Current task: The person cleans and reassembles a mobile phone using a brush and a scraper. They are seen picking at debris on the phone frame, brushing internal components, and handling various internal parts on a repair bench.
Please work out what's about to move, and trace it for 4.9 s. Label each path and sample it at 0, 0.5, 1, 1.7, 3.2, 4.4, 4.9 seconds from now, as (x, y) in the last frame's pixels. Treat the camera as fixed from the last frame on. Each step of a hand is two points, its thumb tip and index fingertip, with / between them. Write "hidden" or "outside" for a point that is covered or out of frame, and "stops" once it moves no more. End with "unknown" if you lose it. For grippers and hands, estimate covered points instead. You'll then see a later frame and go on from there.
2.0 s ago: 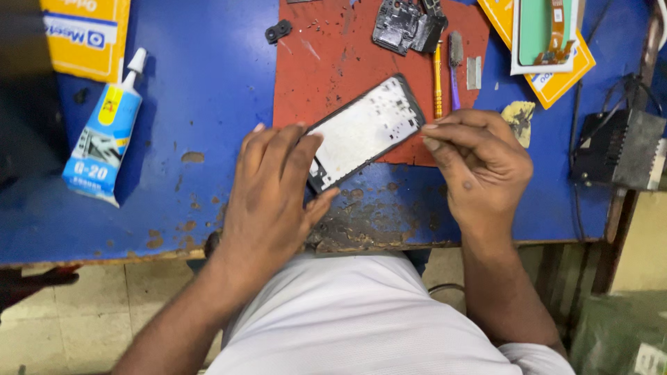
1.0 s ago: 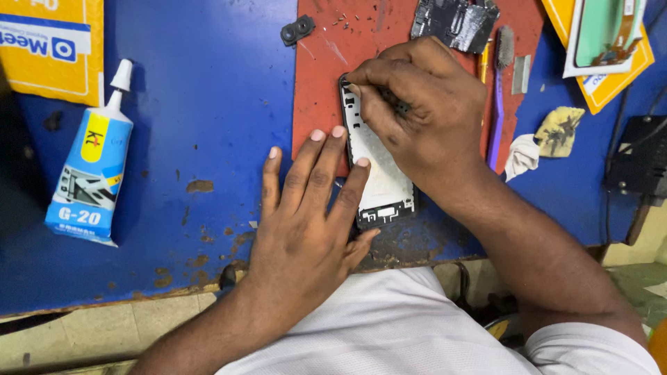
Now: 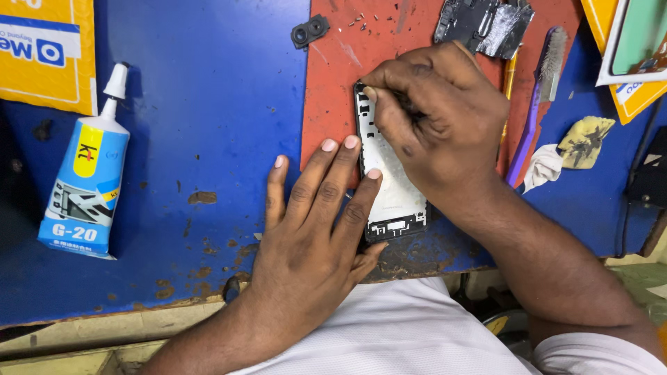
small metal scraper blade: (361, 86) (359, 96) (359, 94) (359, 101) (365, 126) (369, 144) (370, 144)
left hand: (382, 250)/(371, 176) (381, 250)/(372, 175) (380, 250)/(370, 176) (381, 249)/(370, 176) (385, 256)/(373, 184) (384, 256)/(376, 188) (385, 257)/(371, 192)
right hand: (378, 85)/(376, 76) (372, 96)/(373, 83) (375, 97)/(376, 88) (379, 105)/(374, 93) (379, 124)/(382, 117) (380, 144)/(382, 134) (385, 144)/(386, 140)

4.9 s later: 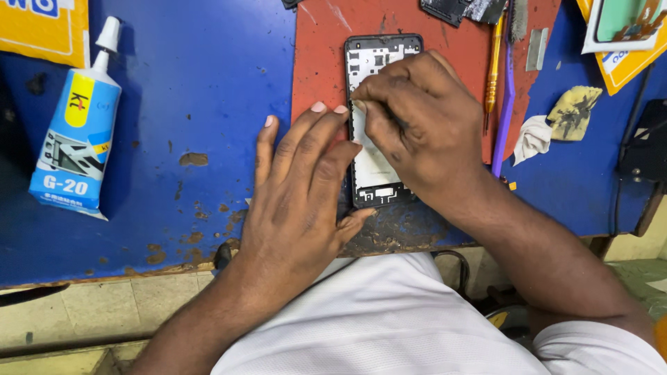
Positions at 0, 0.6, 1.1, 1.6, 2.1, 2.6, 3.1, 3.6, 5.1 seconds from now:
black phone frame with silver plate: (371, 130) (369, 128) (381, 117) (384, 122) (387, 125) (391, 122) (393, 123) (392, 127) (380, 123)
small metal scraper blade: (352, 101) (355, 121) (354, 145) (356, 149) (358, 162) (360, 177) (361, 194) (359, 208) (362, 43)
left hand: (371, 217)/(354, 146) (373, 218)/(341, 122) (376, 221)/(336, 120) (374, 219)/(337, 116) (374, 223)/(336, 117) (369, 224)/(351, 121) (368, 225)/(356, 129) stops
right hand: (367, 101)/(368, 96) (360, 121)/(363, 109) (363, 147)/(364, 136) (367, 151)/(367, 137) (367, 160)/(367, 150) (372, 173)/(370, 163) (368, 189)/(367, 181) (366, 209)/(365, 198) (385, 48)/(375, 44)

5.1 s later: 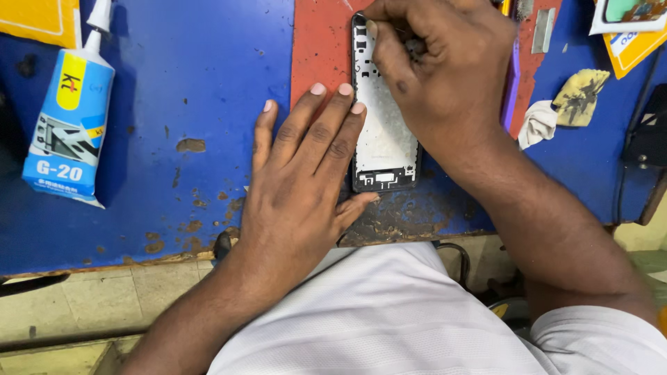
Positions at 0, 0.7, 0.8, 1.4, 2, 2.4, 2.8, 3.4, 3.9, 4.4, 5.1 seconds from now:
black phone frame with silver plate: (384, 106) (382, 108) (382, 106) (382, 106) (378, 114) (376, 116) (375, 115) (382, 108) (379, 112) (383, 103) (397, 98)
small metal scraper blade: (365, 21) (360, 43) (360, 28) (361, 29) (358, 59) (358, 72) (358, 73) (362, 47) (364, 72) (364, 98) (367, 129)
left hand: (376, 204)/(357, 111) (372, 203)/(356, 111) (373, 202)/(356, 112) (374, 203)/(356, 111) (374, 202)/(355, 112) (373, 202)/(355, 109) (373, 204)/(354, 110) (374, 202)/(357, 110) (374, 201)/(353, 108) (378, 199)/(344, 102) (381, 202)/(346, 99)
right hand: (389, 27)/(379, 22) (379, 35)/(375, 33) (377, 27)/(376, 27) (378, 27)/(372, 25) (373, 60)/(371, 55) (372, 74)/(371, 64) (372, 72)/(368, 65) (384, 54)/(379, 48) (382, 71)/(377, 61) (379, 98)/(380, 92) (378, 128)/(379, 115)

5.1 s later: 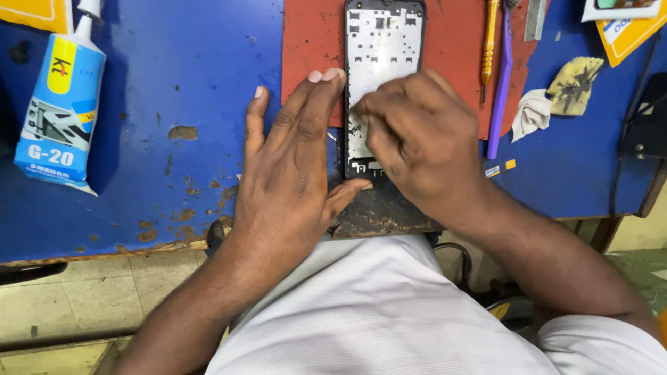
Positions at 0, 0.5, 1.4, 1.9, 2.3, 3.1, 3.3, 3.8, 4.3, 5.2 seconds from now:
black phone frame with silver plate: (382, 81) (381, 90) (382, 90) (384, 89) (387, 92) (418, 92) (416, 93) (357, 81) (272, 110) (90, 123)
purple toothbrush: (504, 68) (504, 68) (504, 68) (504, 68) (504, 68) (514, 34) (568, 34) (522, 70) (317, 116) (347, 174)
small metal scraper blade: (354, 114) (351, 132) (351, 147) (353, 163) (357, 174) (449, 158) stops
left hand: (370, 188)/(331, 81) (358, 193)/(343, 84) (358, 191)/(338, 78) (362, 191)/(339, 81) (362, 193)/(345, 75) (408, 99)/outside (420, 83)/outside (349, 66)/outside (5, 84)/outside outside
right hand: (366, 113)/(366, 100) (364, 133)/(362, 120) (365, 151)/(359, 140) (360, 162)/(358, 154) (382, 178)/(373, 164) (532, 100)/(568, 51) (570, 92)/(601, 60) (545, 143)/(561, 110) (343, 182)/(352, 180) (375, 225)/(374, 213)

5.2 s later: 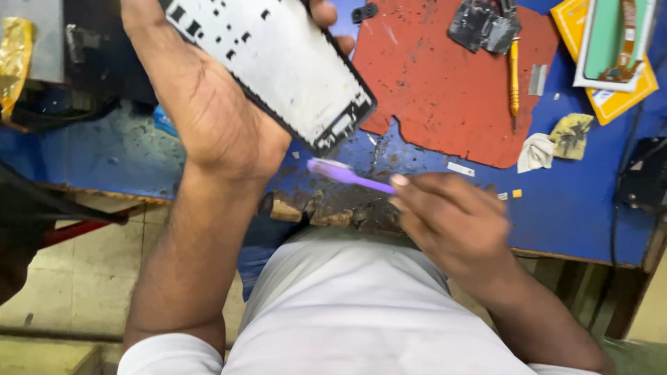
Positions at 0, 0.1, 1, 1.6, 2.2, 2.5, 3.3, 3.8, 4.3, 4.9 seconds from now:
black phone frame with silver plate: (276, 57) (279, 69) (307, 78) (260, 56) (322, 106) (269, 65) (308, 98) (335, 128) (340, 133) (335, 130)
purple toothbrush: (375, 185) (385, 163) (375, 153) (395, 122) (366, 71) (436, 155) (414, 141) (389, 109) (354, 121) (350, 99)
left hand: (143, 9)/(259, 16) (140, 5)/(263, 16) (171, 40)/(296, 17) (110, 44)/outside (173, 67)/(317, 21) (114, 40)/outside (170, 46)/(313, 9) (236, 66)/(362, 42) (242, 66)/(366, 48) (230, 42)/(359, 37)
right hand: (402, 204)/(405, 186) (418, 171)/(424, 167) (407, 185)/(410, 172) (406, 136)/(409, 125) (398, 118)/(402, 99) (450, 168)/(456, 157) (435, 156)/(444, 145) (416, 140)/(420, 125) (381, 147)/(381, 133) (376, 126)/(382, 113)

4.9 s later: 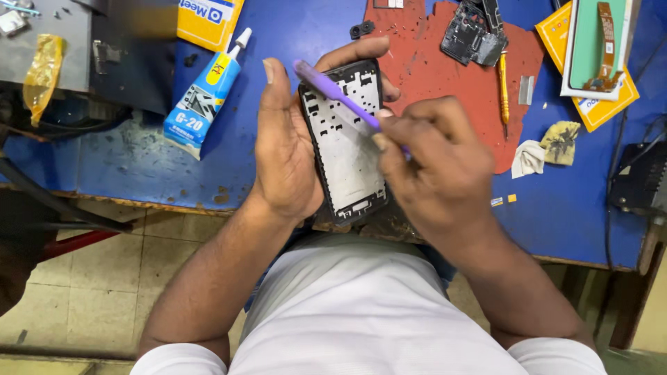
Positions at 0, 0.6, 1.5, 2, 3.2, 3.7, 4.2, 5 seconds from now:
black phone frame with silver plate: (347, 141) (332, 127) (368, 157) (402, 165) (371, 159) stops
purple toothbrush: (360, 112) (505, 146) (502, 121) stops
small metal scraper blade: hidden (468, 179) (482, 167) (476, 139) (364, 135) (372, 128) (368, 133) (376, 127)
left hand: (256, 62)/(368, 58) (259, 65)/(344, 56) (300, 118)/(360, 84) (344, 162)/(373, 104) (339, 152)/(370, 118) (339, 158)/(371, 122) (341, 156)/(372, 119) (342, 164)/(372, 124)
right hand: (383, 138)/(390, 125) (509, 155)/(515, 155) (489, 162)/(502, 170) (477, 137)/(485, 130) (373, 139)/(379, 125) (380, 133)/(386, 119) (374, 139)/(383, 127) (382, 133)/(392, 123)

